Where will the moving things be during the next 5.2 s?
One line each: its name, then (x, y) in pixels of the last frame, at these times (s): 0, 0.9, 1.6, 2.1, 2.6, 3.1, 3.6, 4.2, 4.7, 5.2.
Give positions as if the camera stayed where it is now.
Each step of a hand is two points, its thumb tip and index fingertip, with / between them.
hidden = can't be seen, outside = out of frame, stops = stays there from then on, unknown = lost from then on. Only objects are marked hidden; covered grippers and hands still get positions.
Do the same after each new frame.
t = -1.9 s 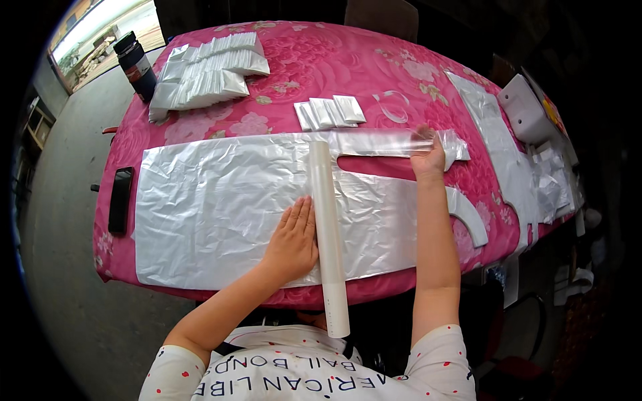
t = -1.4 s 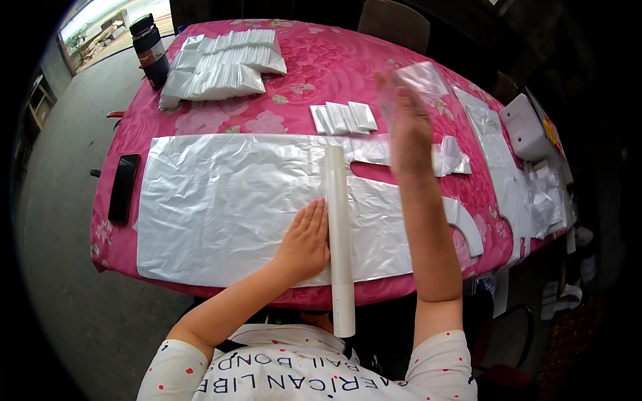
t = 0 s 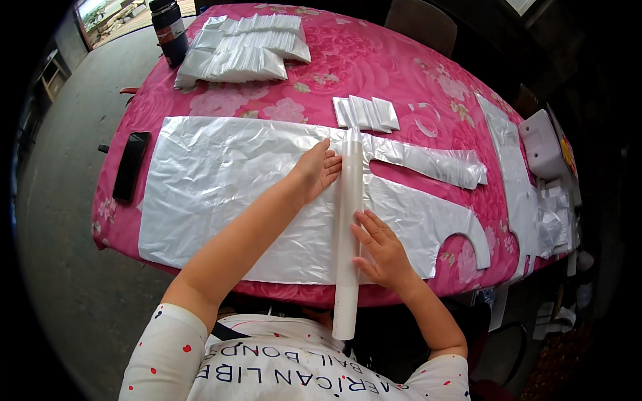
white plastic tube: (349, 237) (227, 224) (175, 211) (218, 173) (247, 220) (237, 258) (232, 269) (240, 310) (279, 248) (281, 243)
thin translucent plastic apron: (276, 200) (199, 204) (165, 192) (202, 157) (249, 190) (245, 235) (240, 246) (342, 207) (300, 212) (299, 206)
left hand: (325, 141)/(332, 155) (160, 281)/(164, 266) (179, 296)/(165, 269) (209, 305)/(215, 278) (227, 278)/(234, 261) (208, 309)/(232, 305) (212, 315)/(229, 303) (197, 339)/(209, 329) (257, 260)/(262, 234) (282, 314)/(297, 274)
right hand: (352, 258)/(354, 225) (237, 234)/(218, 207) (151, 193)/(157, 152) (174, 178)/(193, 158) (216, 219)/(231, 202) (315, 162)/(316, 158) (278, 182)/(284, 189) (398, 149)/(396, 154) (331, 144)/(331, 148) (330, 143)/(335, 132)

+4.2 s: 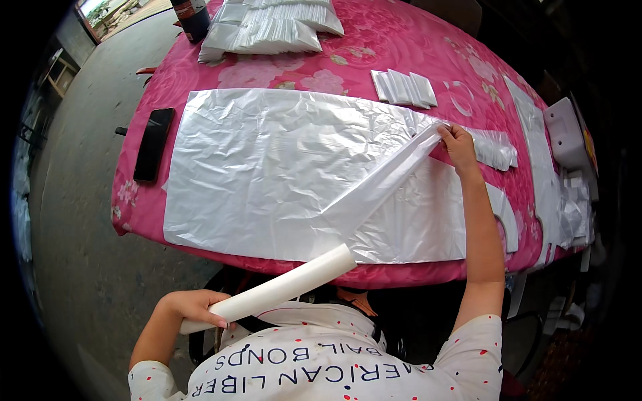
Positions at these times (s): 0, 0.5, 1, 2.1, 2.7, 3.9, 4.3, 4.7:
white plastic tube: (273, 292) (318, 226) (320, 221) (344, 219) (343, 116) (341, 125) stops
thin translucent plastic apron: (379, 183) (339, 188) (341, 181) (332, 184) (331, 192) (335, 179) stops
left hand: (228, 326)/(240, 314) (298, 239)/(304, 211) (319, 295)/(337, 254) (326, 280)/(346, 262) (323, 285)/(345, 267) (323, 219)/(318, 178) (341, 243)/(328, 197) (329, 227)/(329, 187)
right hand: (436, 126)/(434, 131) (371, 118)/(370, 122) (373, 117)/(376, 106) (370, 230)/(357, 205) (361, 132)/(351, 107) (345, 197)/(345, 206) (344, 203)/(351, 200) (350, 206)/(338, 184)

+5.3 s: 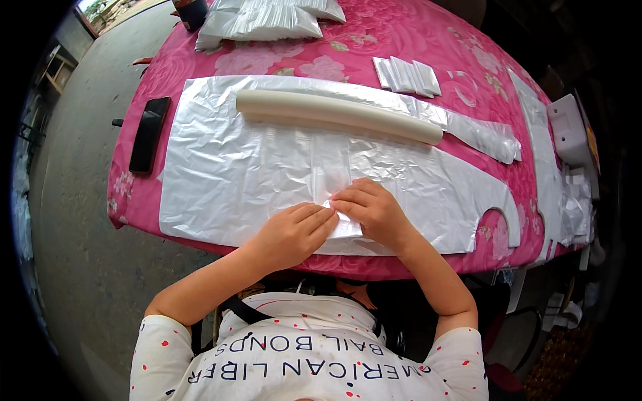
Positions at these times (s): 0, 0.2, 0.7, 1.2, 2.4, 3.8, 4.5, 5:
thin translucent plastic apron: (334, 195) (332, 212) (334, 213) (335, 211) (338, 186) (325, 185) (281, 272) (424, 76)
left hand: (319, 230)/(333, 215) (311, 240)/(326, 224) (314, 241)/(328, 225) (315, 233)/(327, 220) (348, 211)/(333, 163) (287, 248)/(294, 228) (274, 280)/(277, 268) (292, 276)/(299, 258)
right hand: (349, 210)/(337, 202) (345, 230)/(335, 222) (352, 227)/(341, 220) (355, 226)/(346, 215) (344, 180)/(355, 199) (315, 191)/(321, 159) (306, 261)/(303, 258) (431, 78)/(436, 76)

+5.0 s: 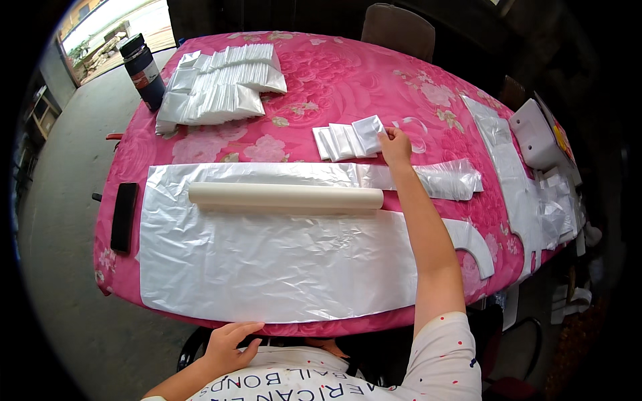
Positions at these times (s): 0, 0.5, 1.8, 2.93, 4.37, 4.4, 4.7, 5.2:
white plastic tube: (286, 196) (284, 216) (345, 269) (349, 270) (344, 275) stops
thin translucent plastic apron: (296, 239) (296, 239) (317, 238) (294, 246) (288, 242) (287, 243) (277, 234) (256, 238)
left hand: (260, 341)/(262, 326) (267, 318)/(272, 294) (355, 312)/(359, 274) (237, 254)/(247, 228) (330, 273)/(329, 237) (330, 272)/(328, 237) (336, 271)/(331, 237) (314, 240)/(311, 212)
right hand: (377, 133)/(383, 130) (343, 249)/(346, 221) (434, 256)/(441, 254) (338, 343)/(356, 337) (471, 133)/(459, 118) (457, 128)/(442, 112) (198, 219)/(196, 200) (258, 302)/(246, 259)

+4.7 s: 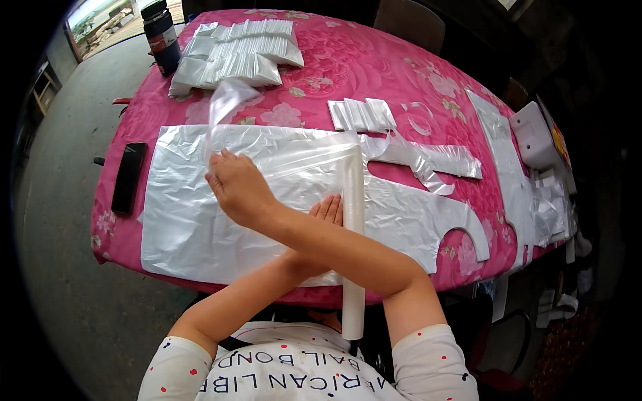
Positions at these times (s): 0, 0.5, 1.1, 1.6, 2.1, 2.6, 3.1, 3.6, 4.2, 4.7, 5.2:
white plastic tube: (353, 239) (353, 240) (345, 244) (227, 231) (197, 231) (174, 227) (219, 213) (246, 229) (240, 274) (238, 290) (262, 316)
thin translucent plastic apron: (291, 195) (269, 198) (272, 207) (201, 213) (176, 209) (170, 206) (206, 189) (248, 201) (251, 243) (263, 240) (328, 212)
left hand: (343, 239)/(341, 204) (326, 204)/(324, 177) (306, 146)/(313, 151) (155, 265)/(166, 255) (179, 301)/(178, 282) (192, 313)/(169, 277) (227, 329)/(236, 302) (222, 284)/(242, 278) (221, 324)/(238, 314) (222, 334)/(229, 325) (206, 342)/(209, 324)
right hand: (212, 176)/(211, 158) (269, 261)/(262, 215) (340, 262)/(333, 229) (228, 251)/(210, 227) (179, 243)/(161, 210) (159, 201)/(170, 162) (191, 197)/(198, 171) (221, 231)/(234, 210) (297, 167)/(296, 172) (313, 182)/(314, 184) (377, 153)/(378, 153)

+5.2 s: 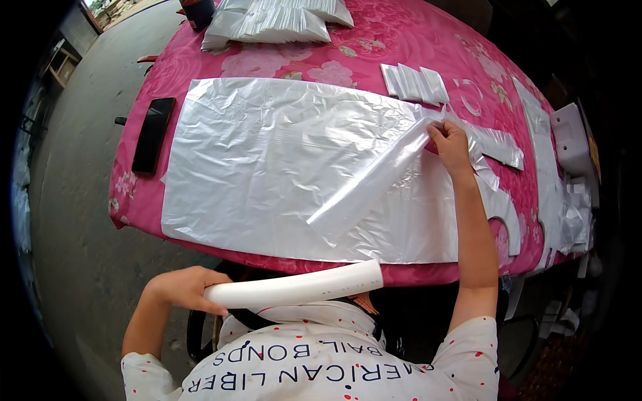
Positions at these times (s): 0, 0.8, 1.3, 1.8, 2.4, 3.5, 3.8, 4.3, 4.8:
white plastic tube: (291, 289) (337, 202) (405, 171) (357, 224) (363, 122) stops
thin translucent plastic apron: (373, 182) (351, 168) (339, 185) (335, 176) (334, 196) (341, 170) (341, 171) (340, 192) (339, 193)
left hand: (229, 315)/(233, 295) (327, 287)/(341, 239) (327, 290)/(342, 250) (318, 277)/(344, 261) (311, 277)/(335, 258) (328, 214)/(331, 171) (331, 222)/(334, 181) (320, 223)/(336, 204) (322, 204)/(319, 177)
right hand: (429, 127)/(429, 127) (383, 114)/(387, 104) (413, 197)/(416, 168) (376, 239)/(366, 216) (373, 163)/(359, 136) (351, 195)/(353, 203) (352, 194)/(360, 169) (358, 215)/(343, 203) (353, 201)/(350, 202)

